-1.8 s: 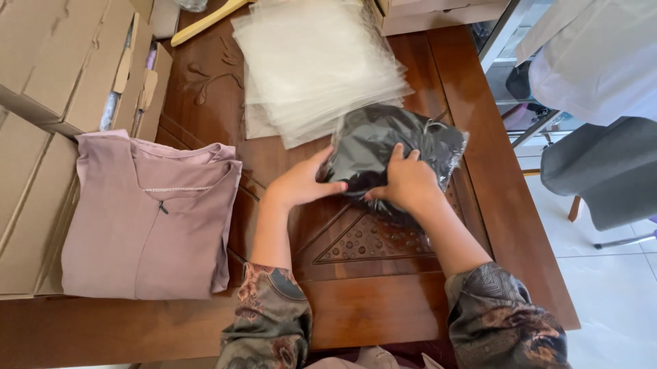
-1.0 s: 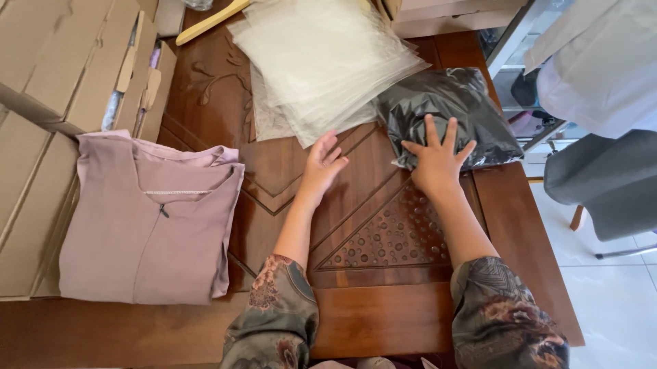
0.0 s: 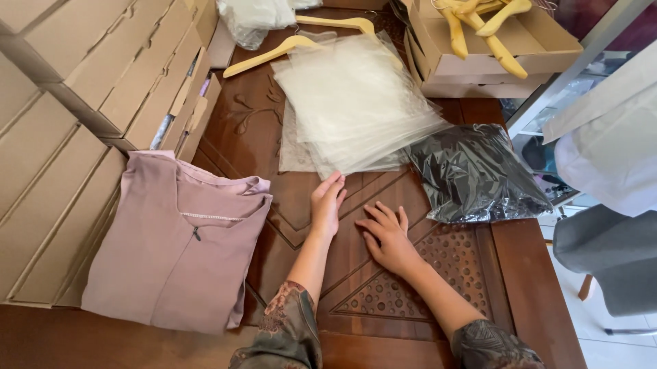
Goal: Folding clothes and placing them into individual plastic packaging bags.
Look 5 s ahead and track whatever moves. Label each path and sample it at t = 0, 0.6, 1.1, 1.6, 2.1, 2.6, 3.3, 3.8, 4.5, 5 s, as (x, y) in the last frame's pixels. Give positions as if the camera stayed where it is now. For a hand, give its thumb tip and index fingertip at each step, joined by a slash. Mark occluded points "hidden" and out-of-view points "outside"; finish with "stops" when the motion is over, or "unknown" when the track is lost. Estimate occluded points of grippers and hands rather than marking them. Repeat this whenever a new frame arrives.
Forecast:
stack of clear plastic bags: (354, 105) (326, 115) (319, 114) (327, 129) (335, 126) stops
clear plastic bag: hidden hidden (325, 124) (351, 244) (436, 269) (403, 241) (365, 226) (371, 208) stops
folded mauve blouse: (177, 248) (177, 248) (177, 248) (177, 248) (177, 248) (177, 248) (177, 248) (177, 248) (177, 248) (200, 297)
left hand: (339, 182)/(341, 173) (297, 177)/(279, 168) (326, 184)/(327, 181) (266, 177)/(308, 181) (307, 238)/(312, 234) (353, 338)/(355, 325) outside unknown
right hand: (367, 236)/(358, 224) (370, 173)/(368, 163) (365, 158)/(365, 155) (425, 274)/(417, 274) (574, 288)/(571, 276) (479, 201)/(494, 150) (402, 268)/(390, 252) (237, 354)/(220, 313) (226, 308)/(189, 296) (240, 366)/(224, 340)

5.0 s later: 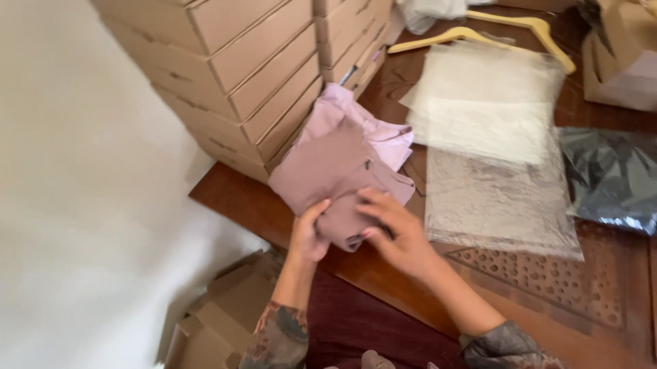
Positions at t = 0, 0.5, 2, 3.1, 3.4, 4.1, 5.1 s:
clear plastic bag: (497, 184) (497, 184) (501, 169) (463, 158) (468, 178) (488, 211) (513, 254)
folded mauve blouse: (337, 184) (469, 244) (543, 275) (512, 234) (503, 253) (512, 256) (503, 261)
left hand: (325, 203)/(329, 188) (425, 234)/(434, 227) (498, 204)/(509, 195) (476, 240)/(528, 212) (486, 260)/(538, 233) (486, 296)/(532, 271) outside/(620, 363)
right hand: (370, 230)/(363, 207) (589, 273)/(522, 247) (586, 299)/(577, 290) (514, 260)/(518, 246) (522, 277)/(528, 263) (520, 285)/(521, 269) (543, 348)/(574, 335)

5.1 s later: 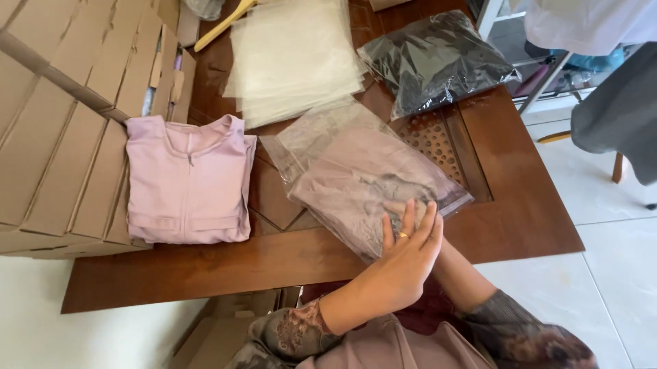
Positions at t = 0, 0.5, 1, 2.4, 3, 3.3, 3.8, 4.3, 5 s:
clear plastic bag: (361, 176) (371, 185) (378, 192) (348, 189) (340, 147) (353, 180) (355, 189) (351, 190) (362, 187)
folded mauve blouse: (364, 184) (356, 169) (350, 160) (343, 210) (340, 147) (351, 178) (353, 183) (350, 184) (362, 192)
left hand: (410, 265)/(437, 218) (412, 271)/(438, 224) (275, 168)/(269, 151) (303, 127)/(305, 134) (264, 169)/(270, 171) (294, 227)/(300, 226) (295, 239)/(280, 230) (302, 242)/(314, 234) (288, 190)/(291, 193)
right hand: (417, 234)/(436, 209) (378, 185)/(386, 190) (438, 257)/(427, 232) (403, 137)/(397, 142) (443, 142)/(430, 144) (445, 206)/(441, 206) (428, 202)/(430, 199) (409, 217)/(393, 208) (437, 146)/(438, 136)

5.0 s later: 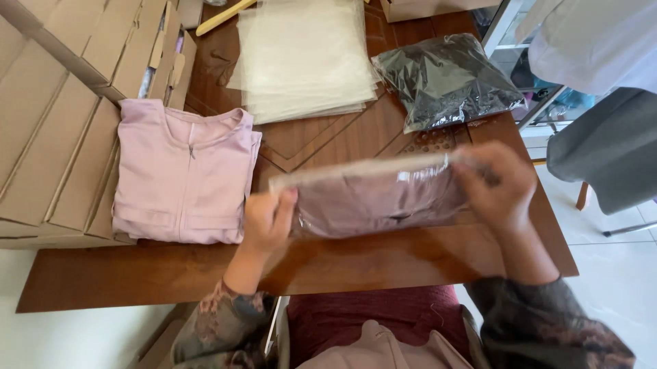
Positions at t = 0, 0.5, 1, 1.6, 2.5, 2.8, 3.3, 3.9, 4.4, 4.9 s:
clear plastic bag: (375, 197) (378, 210) (378, 207) (375, 203) (378, 207) (377, 213) (380, 221) (386, 225) (474, 58) (455, 58)
folded mauve blouse: (375, 202) (378, 210) (378, 206) (375, 202) (378, 206) (379, 213) (382, 222) (389, 225) (477, 59) (457, 56)
left hand: (296, 192)/(298, 195) (309, 156)/(297, 141) (367, 177)/(354, 150) (368, 178)/(355, 152) (368, 180)/(355, 153) (367, 181)/(353, 153) (332, 195)/(306, 182) (333, 190)/(306, 160) (404, 49)/(403, 37) (417, 60)/(407, 44)
right hand: (456, 163)/(459, 153) (419, 134)/(432, 119) (375, 183)/(374, 151) (375, 184)/(373, 153) (375, 185)/(374, 153) (378, 188)/(375, 156) (415, 195)/(434, 177) (442, 206)/(447, 180) (537, 25)/(531, 9) (464, 61)/(476, 38)

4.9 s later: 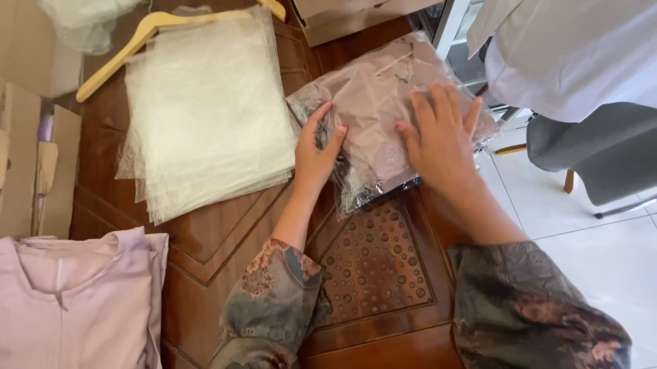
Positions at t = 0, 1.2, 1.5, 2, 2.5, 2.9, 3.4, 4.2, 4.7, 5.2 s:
stack of clear plastic bags: (208, 113) (207, 134) (213, 132) (214, 128) (222, 125) stops
clear plastic bag: hidden hidden hidden (195, 143) (164, 126) (153, 130) (192, 129) (220, 132) (342, 214) (347, 287)
left hand: (341, 127)/(328, 104) (256, 206)/(252, 194) (263, 209)/(250, 193) (243, 194)/(241, 195) (207, 190)/(207, 187) (209, 191)/(202, 187) (262, 200)/(257, 182) (247, 186)/(235, 176) (247, 199)/(230, 183) (333, 320)/(313, 279)
right hand: (397, 126)/(408, 95) (274, 217)/(270, 207) (278, 212)/(276, 210) (275, 215)/(276, 194) (278, 216)/(284, 182) (284, 209)/(290, 178) (280, 208)/(280, 181) (287, 177)/(290, 170) (463, 215)/(465, 222) outside/(405, 357)

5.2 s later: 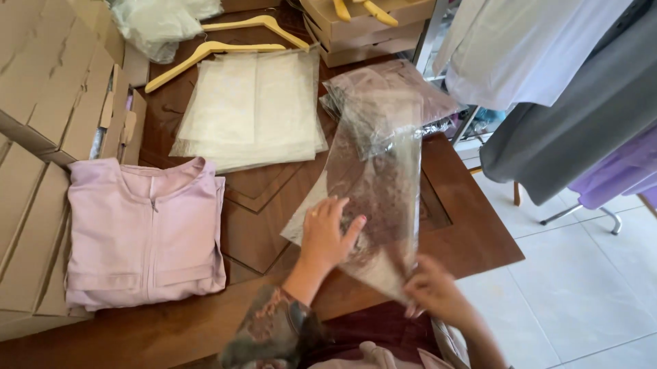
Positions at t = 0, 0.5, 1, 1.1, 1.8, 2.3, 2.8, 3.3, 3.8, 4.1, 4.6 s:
folded light pink zip blouse: (147, 234) (147, 234) (147, 234) (147, 234) (142, 237) (145, 235) (291, 188) (446, 221) (515, 218) (499, 241) (449, 240)
clear plastic bag: (368, 200) (347, 239) (351, 220) (344, 217) (323, 235) (323, 235) (323, 235) (323, 235) (331, 199) (329, 193) (314, 195)
left hand: (358, 220)/(341, 198) (329, 265)/(312, 228) (305, 214)/(312, 191) (303, 209)/(310, 185) (151, 293)/(126, 300) (146, 269)/(117, 280) (195, 243)/(211, 213) (375, 207)/(373, 191) (403, 235)/(395, 226) (376, 203)/(379, 200) (375, 217)/(370, 206)
right hand: (415, 289)/(409, 262) (403, 179)/(409, 163) (429, 225)/(430, 223) (432, 225)/(435, 217) (307, 327)/(300, 324) (314, 312)/(307, 310) (349, 254)/(317, 260) (467, 246)/(447, 233) (469, 255)/(461, 241) (464, 296)/(461, 280) (444, 252)/(449, 238)

